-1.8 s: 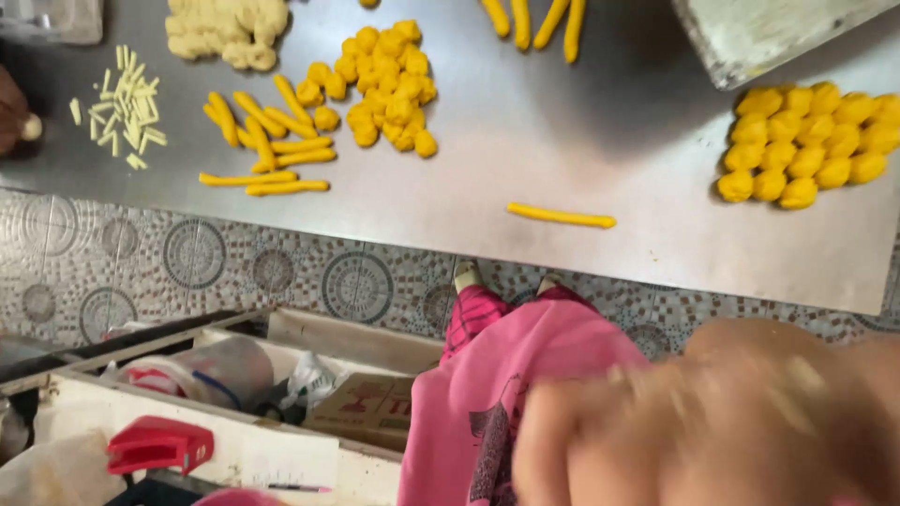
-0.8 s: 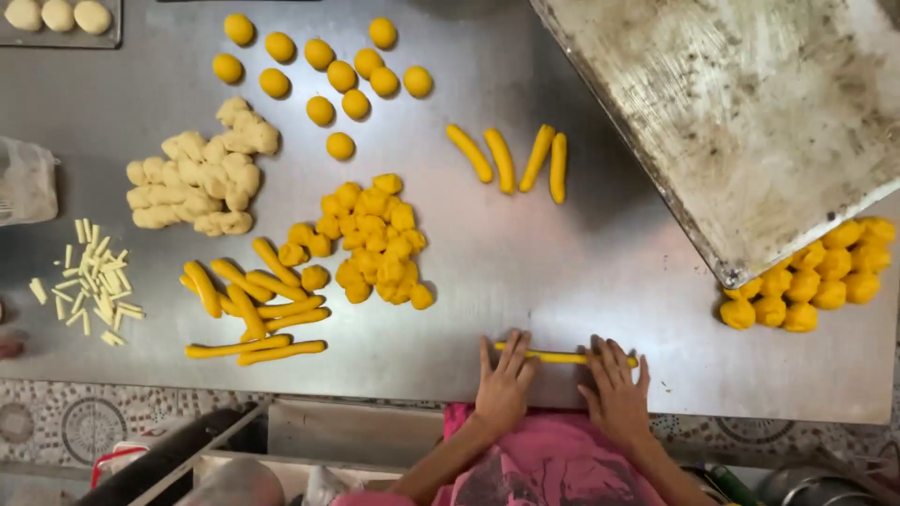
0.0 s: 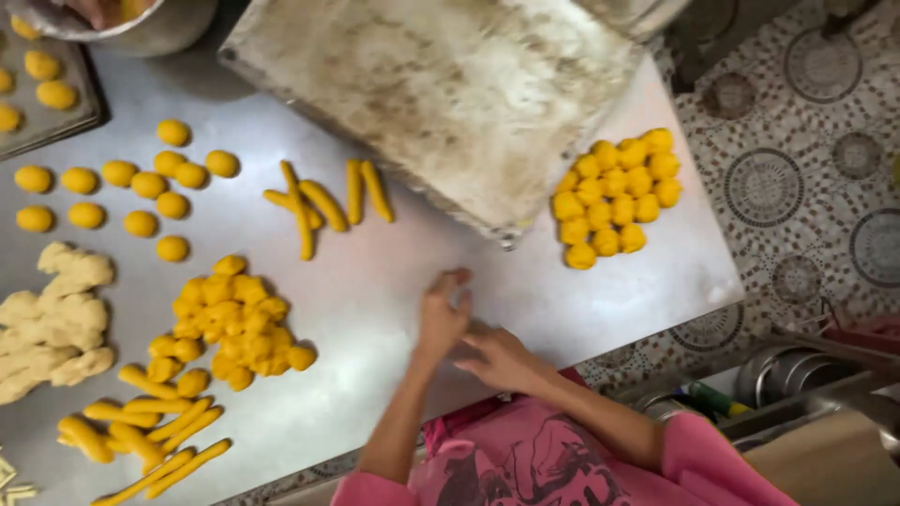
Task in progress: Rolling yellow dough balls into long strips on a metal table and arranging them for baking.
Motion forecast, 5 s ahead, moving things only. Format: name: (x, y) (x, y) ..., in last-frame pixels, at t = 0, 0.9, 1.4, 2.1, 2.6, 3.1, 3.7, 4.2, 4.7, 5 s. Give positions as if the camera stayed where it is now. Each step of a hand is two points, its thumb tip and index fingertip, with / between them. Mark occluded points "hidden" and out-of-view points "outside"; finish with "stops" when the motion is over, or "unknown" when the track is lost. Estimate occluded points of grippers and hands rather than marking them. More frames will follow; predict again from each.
yellow dough piece: (579, 256) (555, 367) (458, 357) (473, 317) (471, 312) (469, 306) (468, 325) (473, 337) (469, 330) (470, 329)
left hand: (460, 283)/(464, 263) (567, 386)/(537, 372) (455, 380)/(453, 363) (483, 352)/(453, 318) (492, 323)/(471, 299) (486, 348)/(457, 312) (464, 364)/(455, 331) (460, 357)/(454, 321) (459, 370)/(463, 339) (472, 375)/(476, 353)
right hand: (453, 361)/(452, 337) (569, 386)/(544, 354) (461, 376)/(453, 354) (483, 344)/(471, 318) unknown

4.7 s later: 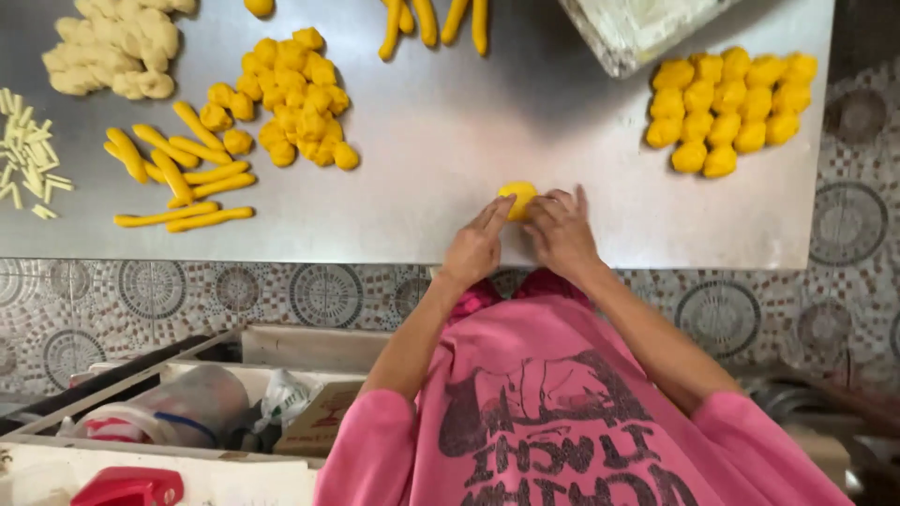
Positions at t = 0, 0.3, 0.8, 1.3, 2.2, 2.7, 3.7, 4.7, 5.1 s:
yellow dough piece: (517, 198) (518, 199) (519, 207) (514, 220) (517, 219) (513, 207) (514, 237) (503, 210) (515, 186)
left hand: (494, 230)/(513, 195) (504, 239)/(519, 216) (503, 265)/(518, 240) (506, 192)/(509, 181) (515, 208)/(510, 183) (512, 214)/(508, 194) (508, 242)/(506, 218) (507, 257)/(494, 210) (533, 206)/(513, 165)
right hand: (521, 226)/(526, 199) (521, 244)/(523, 221) (514, 279)/(520, 242) (521, 196)/(518, 178) (514, 213)/(520, 189) (512, 219)/(520, 196) (515, 244)/(520, 221) (483, 264)/(499, 223) (519, 202)/(515, 161)

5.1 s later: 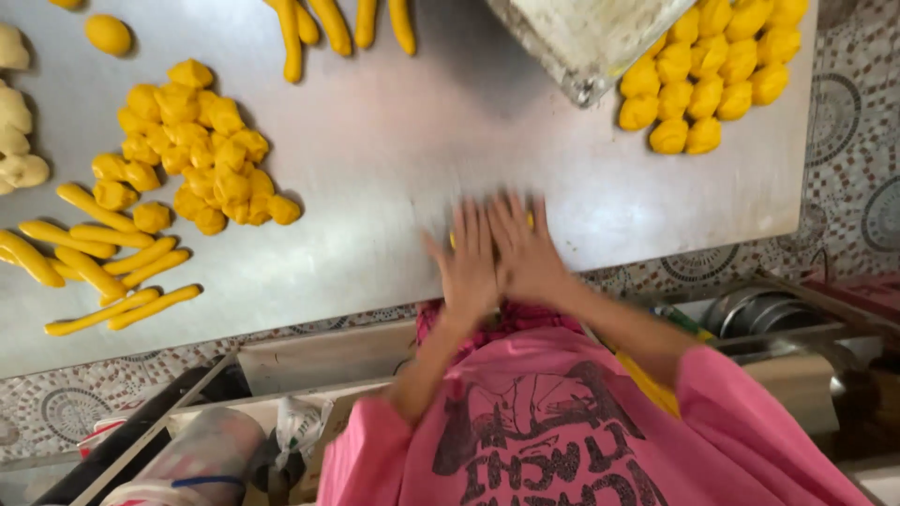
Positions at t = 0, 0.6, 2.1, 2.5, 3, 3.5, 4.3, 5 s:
yellow dough piece: (492, 231) (496, 243) (502, 234) (501, 242) (621, 62) (611, 14) stops
yellow dough piece: (789, 10) (789, 10) (789, 10) (789, 10) (789, 10) (789, 10) (644, 167) (513, 238)
left hand: (516, 247)/(484, 201) (517, 268)/(481, 227) (485, 267)/(470, 234) (489, 278)/(479, 256) (615, 111)/(613, 84) (603, 63)/(581, 21) (507, 241)/(500, 221) (498, 259)/(492, 222)
right hand: (500, 249)/(487, 202) (499, 271)/(492, 225) (528, 246)/(521, 202) (531, 257)/(521, 231) (691, 37)/(691, 7) outside (661, 164)/(651, 127) (525, 257)/(525, 215)

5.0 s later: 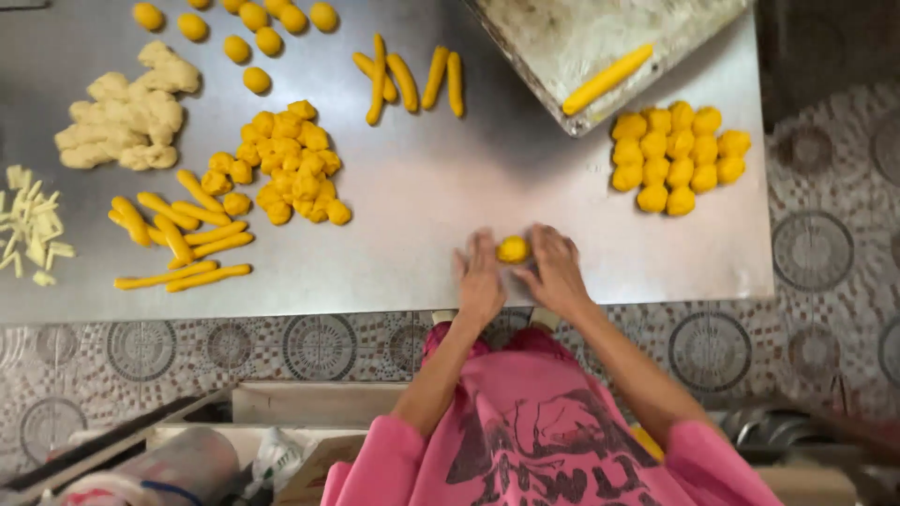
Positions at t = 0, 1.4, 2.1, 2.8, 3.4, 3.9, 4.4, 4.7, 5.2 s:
yellow dough piece: (512, 249) (509, 244) (510, 259) (506, 260) (509, 264) (510, 279) (500, 229) (497, 230) (505, 204)
left hand: (498, 269)/(497, 232) (497, 287)/(510, 262) (506, 235)/(504, 221) (502, 259)/(501, 236) (507, 275)/(503, 250) (509, 289)/(504, 261) (421, 296)/(415, 271) (430, 285)/(424, 266) (522, 223)/(498, 188)
right hand: (521, 270)/(524, 231) (503, 295)/(511, 264) (515, 240)/(517, 225) (509, 260)/(516, 241) (507, 276)/(513, 254) (508, 292)/(513, 264) (464, 239)/(486, 195) (460, 244)/(483, 202) (507, 220)/(506, 178)

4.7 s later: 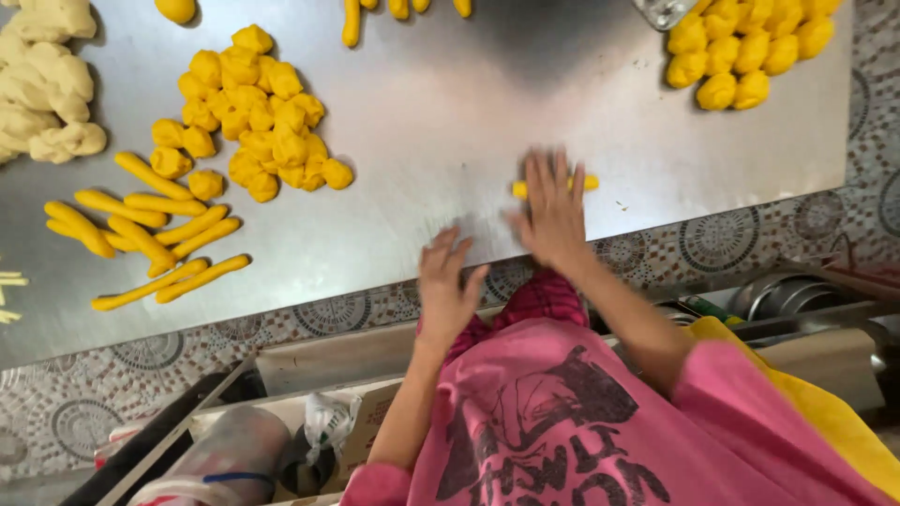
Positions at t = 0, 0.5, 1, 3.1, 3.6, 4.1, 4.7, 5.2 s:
yellow dough piece: (554, 186) (554, 151) (567, 199) hidden hidden hidden hidden outside
yellow dough piece: outside outside outside hidden (528, 188) (528, 151) (522, 123) (519, 150)
left hand: (487, 267)/(473, 245) (576, 169)/(538, 127) (534, 220)/(526, 185) (598, 188)/(574, 174) (552, 257)/(520, 205) (556, 205)/(542, 180) (522, 203)/(505, 148) (529, 189)/(530, 163)
right hand: (507, 208)/(528, 151) (558, 169)/(551, 115) (592, 218)/(590, 166) unknown

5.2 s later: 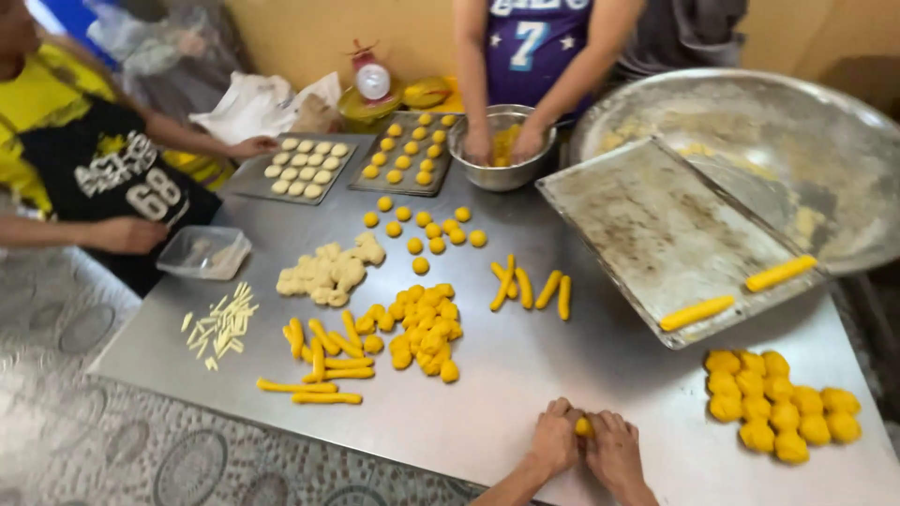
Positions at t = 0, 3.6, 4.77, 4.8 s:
left hand: (576, 439)/(582, 420) (579, 484)/(588, 450) (580, 417)/(581, 399) (580, 418)/(580, 403)
right hand: (584, 436)/(583, 414) (585, 464)/(591, 448) (589, 419)/(589, 399) (587, 420)/(587, 403)

